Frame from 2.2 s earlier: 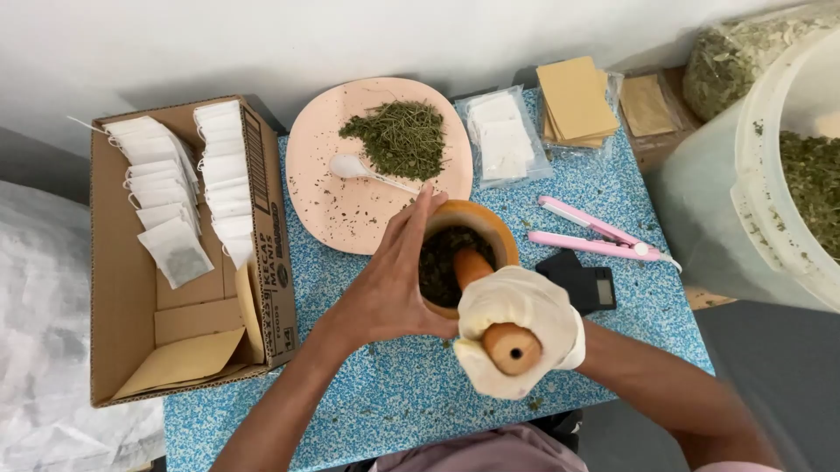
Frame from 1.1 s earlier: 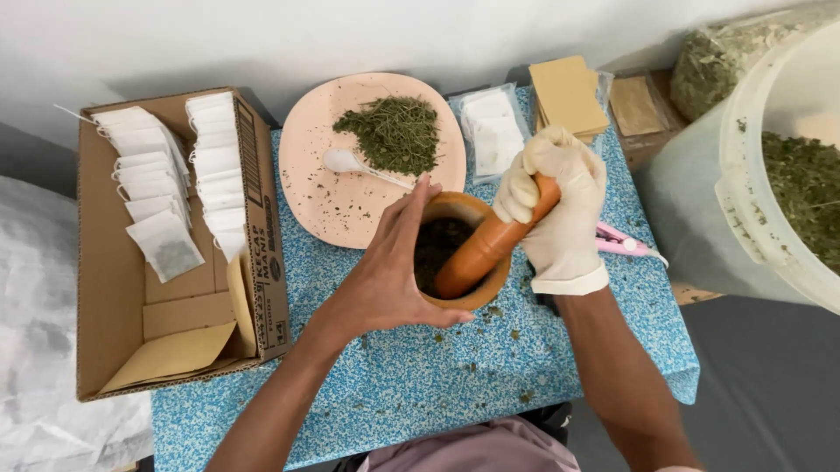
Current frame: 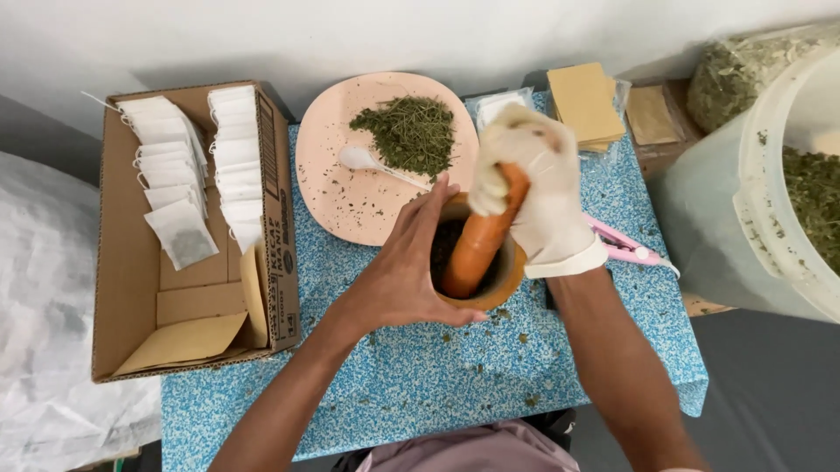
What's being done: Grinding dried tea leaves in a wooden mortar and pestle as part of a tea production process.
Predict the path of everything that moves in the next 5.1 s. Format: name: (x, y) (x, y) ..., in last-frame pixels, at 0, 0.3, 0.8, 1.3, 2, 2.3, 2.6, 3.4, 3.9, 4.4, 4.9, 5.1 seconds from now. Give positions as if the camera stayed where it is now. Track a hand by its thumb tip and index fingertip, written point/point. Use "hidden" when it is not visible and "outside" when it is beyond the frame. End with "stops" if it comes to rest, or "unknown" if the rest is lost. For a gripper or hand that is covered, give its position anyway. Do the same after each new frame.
wooden pestle: (484, 231) (469, 232) (533, 264) (528, 238) (504, 233) (539, 246) (526, 219) (484, 213) (484, 188) (488, 232) (510, 235) (507, 229)
left hand: (481, 325)/(440, 175) (479, 330)/(466, 205) (482, 324)/(443, 177) (482, 324)/(444, 176) (486, 323)/(445, 174) (484, 329)/(450, 179) (484, 325)/(450, 176) (490, 325)/(461, 190) (490, 328)/(454, 196) (492, 331)/(451, 189) stops
right hand: (480, 146)/(504, 163) (410, 221)/(434, 228) (559, 255)/(546, 259) (590, 201)/(570, 222) (570, 172)/(561, 194) (502, 225)/(510, 229) (536, 176)/(535, 189) (430, 193)/(449, 206) (441, 164)/(449, 173) (431, 246)/(439, 241) (496, 206)/(498, 212) (523, 181)/(521, 210)

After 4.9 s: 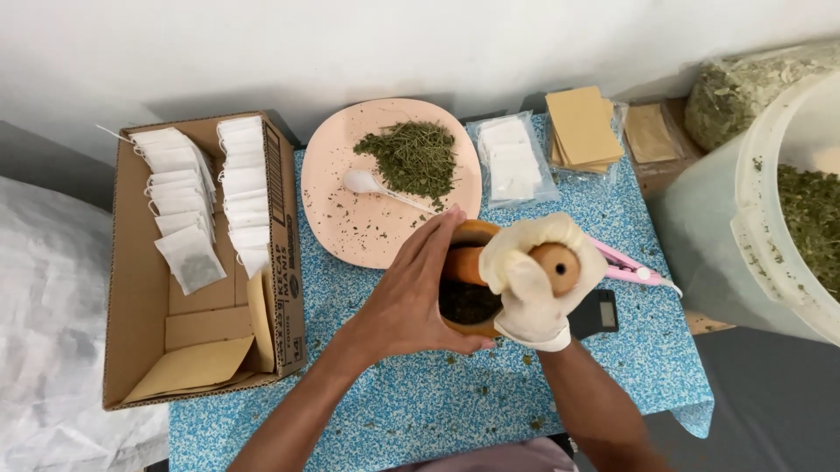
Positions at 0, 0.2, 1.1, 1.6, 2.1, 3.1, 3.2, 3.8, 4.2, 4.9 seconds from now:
wooden pestle: (511, 267) (507, 262) (533, 256) (512, 255) (541, 257) (509, 246) (518, 236) (500, 263) (505, 273) (503, 262)
right hand: (496, 240)/(498, 245) (522, 216)/(520, 243) (572, 212)/(568, 235) (579, 194)/(569, 219) (521, 202)/(526, 218) (522, 161)/(521, 180) (487, 185)/(494, 196) (493, 212)/(495, 232) (485, 254)/(489, 255) (497, 228)/(501, 236)

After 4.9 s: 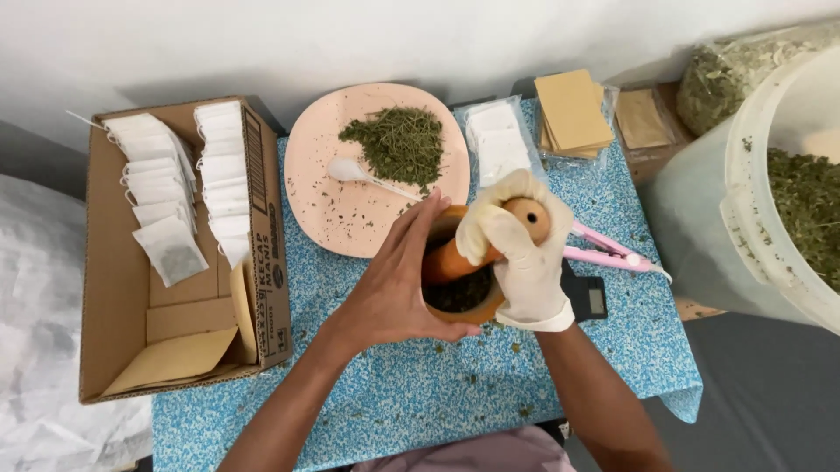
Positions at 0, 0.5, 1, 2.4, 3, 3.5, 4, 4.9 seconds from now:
wooden pestle: (484, 245) (510, 250) (543, 264) (483, 287) (488, 260) (482, 246) (523, 235) (477, 241)
right hand: (478, 210)/(482, 218) (491, 235)/(495, 217) (536, 255)/(542, 259) (433, 293)/(445, 287) (474, 229)/(483, 242) (467, 204)/(473, 214) (564, 217)/(585, 212) (438, 215)/(455, 212)

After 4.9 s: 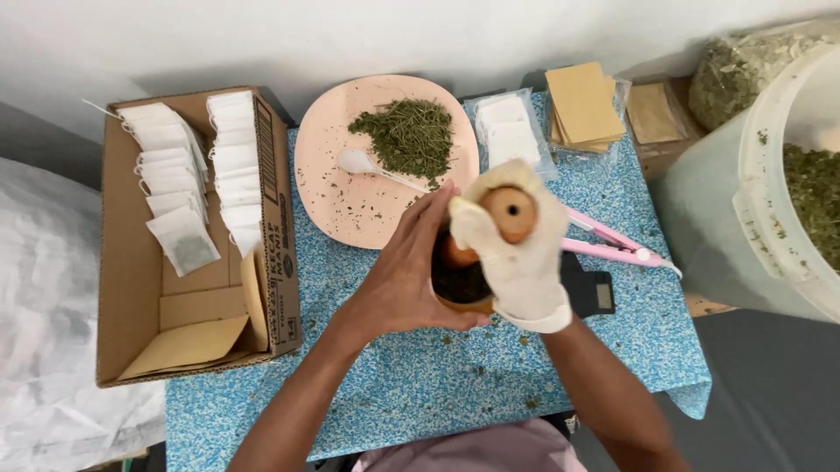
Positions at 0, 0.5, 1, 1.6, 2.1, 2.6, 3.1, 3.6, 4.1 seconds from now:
wooden pestle: (491, 228) (496, 242) (523, 237) (527, 245) (526, 255) (560, 261) (577, 273) (529, 244) (513, 235)
right hand: (453, 202)/(470, 200) (446, 237)/(461, 227) (497, 220)/(508, 211) (506, 227)/(520, 212) (514, 238)/(526, 216) (556, 238)/(558, 220) (582, 262)/(601, 250) (499, 220)/(523, 207) (487, 210)/(514, 194)

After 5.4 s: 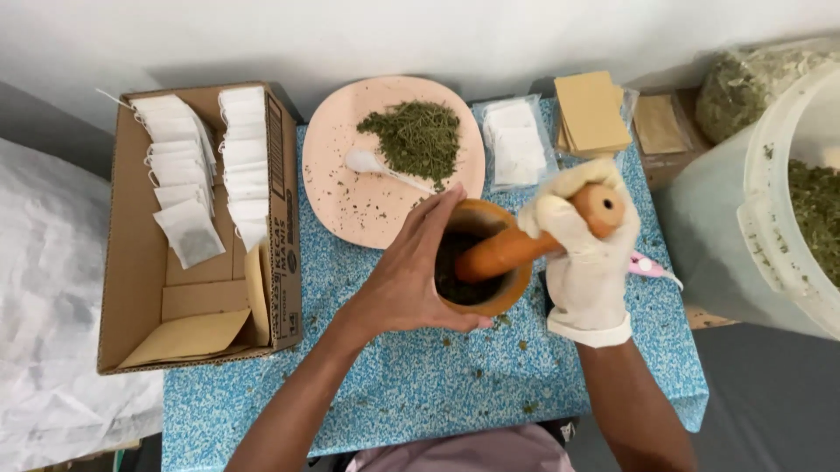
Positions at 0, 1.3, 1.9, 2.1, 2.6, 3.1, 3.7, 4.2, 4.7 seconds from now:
wooden pestle: (538, 236) (489, 207) (489, 201) (475, 210) (493, 217) (537, 256) (495, 227) (474, 250) (535, 267)
left hand: (488, 329)/(460, 189) (485, 335)/(455, 196) (486, 333)/(453, 194) (486, 333)/(449, 198) (484, 336)/(457, 210) (486, 329)/(459, 200) (482, 334)/(456, 203) (481, 334)/(461, 209) (485, 330)/(460, 195)
right hand: (538, 204)/(565, 193) (455, 173)/(463, 177) (481, 138)/(486, 144) (460, 140)/(468, 144) (465, 180)/(471, 193) (486, 241)/(495, 240) (486, 174)/(492, 182) (424, 264)/(430, 257) (529, 252)/(514, 230)

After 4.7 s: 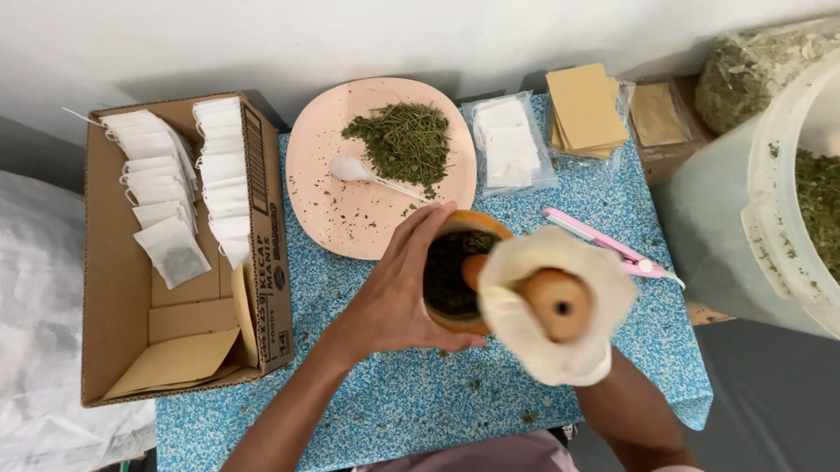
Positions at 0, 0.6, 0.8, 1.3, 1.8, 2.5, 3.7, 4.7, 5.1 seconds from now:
wooden pestle: (528, 292) (488, 248) (498, 253) (531, 278) (509, 264) (536, 274) (526, 252) (471, 233) (453, 305)
right hand: (521, 276)/(504, 253) (512, 174)/(528, 192) (456, 247)/(469, 251) (542, 255)/(542, 261) (583, 207)/(581, 233) (587, 247)/(584, 264) (546, 213)/(542, 225) (436, 182)/(466, 196) (420, 360)/(418, 342)

